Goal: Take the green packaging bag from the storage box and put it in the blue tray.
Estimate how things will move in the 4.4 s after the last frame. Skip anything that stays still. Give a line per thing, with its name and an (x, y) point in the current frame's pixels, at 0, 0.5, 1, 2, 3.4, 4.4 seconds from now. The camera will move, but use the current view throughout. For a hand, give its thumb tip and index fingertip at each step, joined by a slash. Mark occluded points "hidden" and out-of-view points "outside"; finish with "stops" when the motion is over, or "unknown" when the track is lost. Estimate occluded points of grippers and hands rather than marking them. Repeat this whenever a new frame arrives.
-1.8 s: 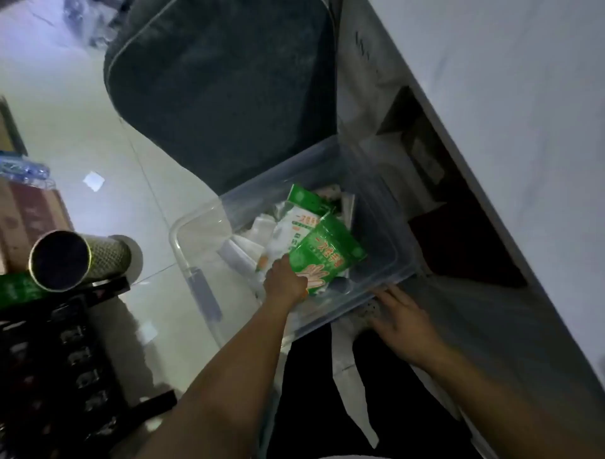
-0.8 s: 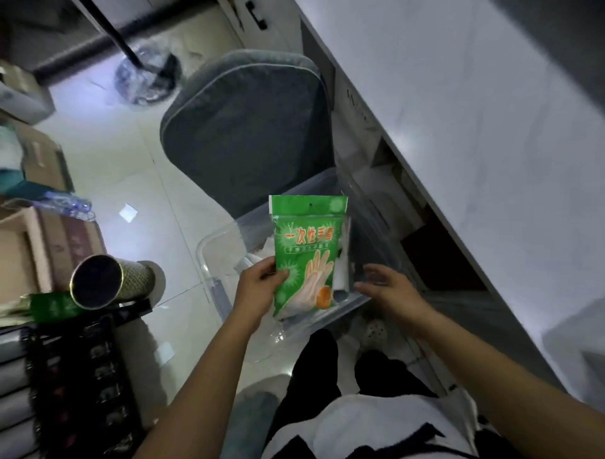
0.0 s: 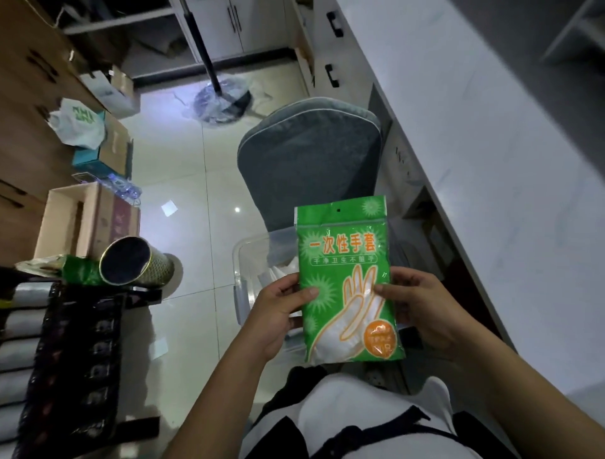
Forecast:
green disposable glove packet: (347, 280) (399, 295) (407, 309) (494, 314) outside (578, 333)
green disposable glove packet: (325, 271) (325, 271) (327, 273) (368, 246) (538, 264) (482, 313)
left hand: (318, 292)/(318, 277) (297, 293)/(295, 290) (309, 283)/(306, 276) (358, 255)/(365, 241) (546, 257)/(532, 229) (525, 298)/(544, 286)
right hand: (374, 292)/(367, 280) (414, 309)/(413, 298) (418, 325)/(421, 311) (514, 331)/(520, 314) outside outside

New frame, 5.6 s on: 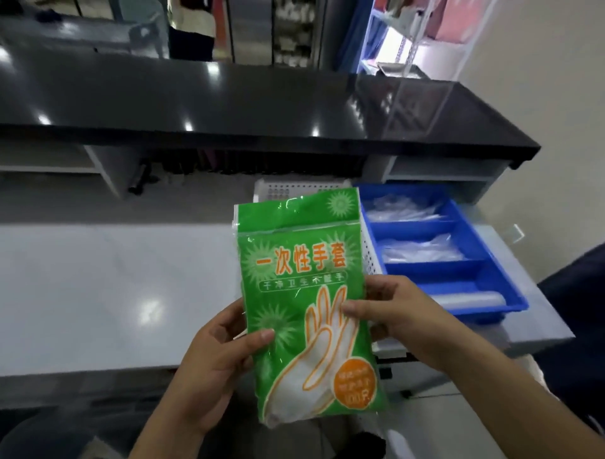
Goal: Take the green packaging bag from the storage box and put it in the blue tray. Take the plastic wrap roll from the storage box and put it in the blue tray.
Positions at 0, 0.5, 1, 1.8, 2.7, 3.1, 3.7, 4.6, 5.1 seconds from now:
green disposable glove packet: (307, 305) (464, 202) (535, 181) (400, 198) (403, 187) (403, 192) (403, 192) (403, 192) hidden
green disposable glove packet: hidden (516, 139) (545, 139) (390, 186) hidden hidden hidden hidden hidden
left hand: (271, 341)/(268, 299) (441, 233)/(429, 209) (414, 211)/(406, 196) (426, 213)/(407, 212) (409, 210)/(395, 203) (418, 217)/(414, 200) (414, 219)/(402, 218) outside/(262, 426) outside
right hand: (338, 309)/(328, 293) (499, 217)/(493, 201) (557, 190)/(565, 171) (419, 180)/(408, 178) (419, 210)/(409, 213) (429, 215)/(420, 200) (425, 215)/(417, 218) (340, 447)/(320, 399) outside

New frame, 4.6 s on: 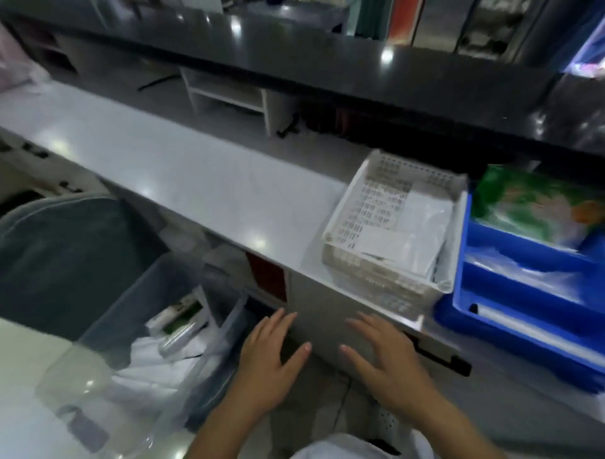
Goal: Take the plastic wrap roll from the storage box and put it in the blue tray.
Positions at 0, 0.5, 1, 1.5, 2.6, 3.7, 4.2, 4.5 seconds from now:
plastic wrap roll with printed label: (184, 334) (184, 334) (184, 334) (184, 334) (164, 325) (229, 323) (215, 312) (193, 292)
plastic wrap roll with printed label: (172, 313) (172, 313) (172, 313) (172, 313) (172, 313) (172, 313) (168, 323) (130, 311)
left hand: (307, 340)/(294, 306) (160, 405)/(154, 384) (129, 364)/(117, 362) (176, 348)/(161, 338) (154, 336)/(160, 332) (169, 326)/(164, 308) (167, 344)/(157, 341) (131, 333)/(117, 328)
right hand: (340, 343)/(343, 313) (189, 371)/(196, 345) (189, 315)/(194, 308) (221, 344)/(221, 332) (145, 306)/(158, 307) (217, 320)/(221, 308) (203, 309)/(207, 297) (180, 286)/(183, 277)

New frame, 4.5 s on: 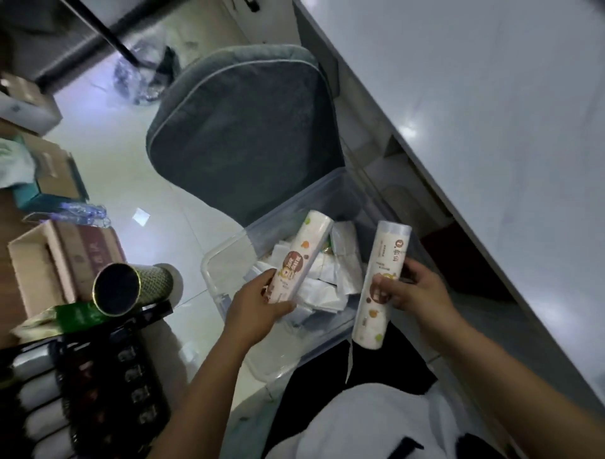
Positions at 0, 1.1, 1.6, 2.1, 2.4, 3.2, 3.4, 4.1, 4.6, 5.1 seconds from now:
plastic wrap roll with printed label: (381, 285) (416, 311) outside hidden outside outside hidden hidden hidden hidden
plastic wrap roll with printed label: (298, 259) (363, 254) outside outside hidden hidden outside outside outside hidden
left hand: (299, 304)/(282, 276) (348, 329)/(321, 269) outside/(490, 450) outside outside outside outside outside outside outside
right hand: (374, 281)/(379, 265) (416, 312)/(427, 279) outside unknown

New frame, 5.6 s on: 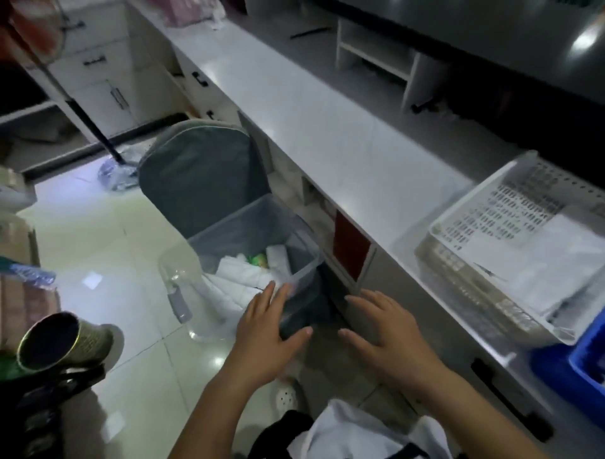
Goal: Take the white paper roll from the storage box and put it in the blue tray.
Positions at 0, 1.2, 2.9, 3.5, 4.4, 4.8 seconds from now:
banded roll of white bags: (219, 298) (219, 298) (211, 277) (212, 238) (290, 249) (409, 266)
banded roll of white bags: (279, 261) (279, 261) (278, 265) (247, 208) (323, 250) (437, 282)
left hand: (307, 322)/(285, 278) (227, 298)/(213, 304) (215, 286)/(209, 283) (214, 245)/(210, 240) (303, 243)/(314, 234) (421, 266)/(438, 253)
right hand: (337, 326)/(341, 290) (267, 283)/(273, 277) (274, 262)/(279, 264) (246, 200)/(245, 202) (321, 247)/(348, 235) (456, 279)/(466, 268)

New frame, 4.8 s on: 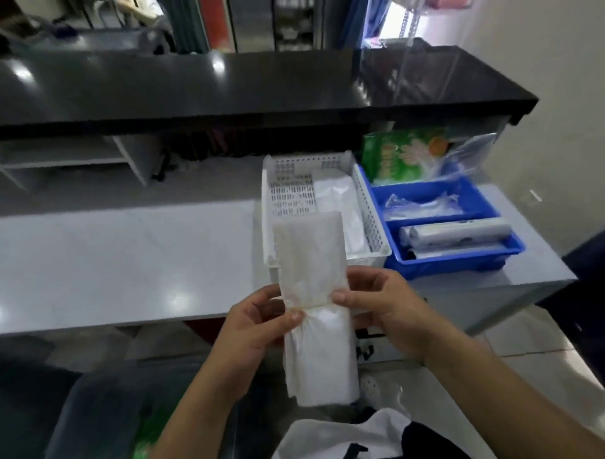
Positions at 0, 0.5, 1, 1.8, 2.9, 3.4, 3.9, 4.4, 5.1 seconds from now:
banded roll of white bags: (293, 326) (415, 212) (467, 215) (449, 202) (420, 202) (415, 195) (418, 196) (414, 202) (414, 202)
banded roll of white bags: (317, 308) (443, 195) (477, 196) (462, 187) (423, 196) (418, 186) (420, 185) (414, 188) (414, 188)
left hand: (300, 316)/(296, 289) (436, 206)/(428, 193) (489, 201)/(489, 211) (490, 174)/(464, 168) (397, 197)/(404, 195) (396, 178)/(402, 166) (396, 194)/(403, 181) (401, 194)/(397, 181) (394, 223)/(375, 194)
right hand: (328, 301)/(322, 281) (460, 175)/(453, 158) (484, 194)/(475, 183) (472, 189)/(462, 189) (453, 192)/(442, 190) (456, 176)/(441, 166) (448, 181)/(439, 184) (435, 188)/(432, 181) (457, 184)/(456, 173)

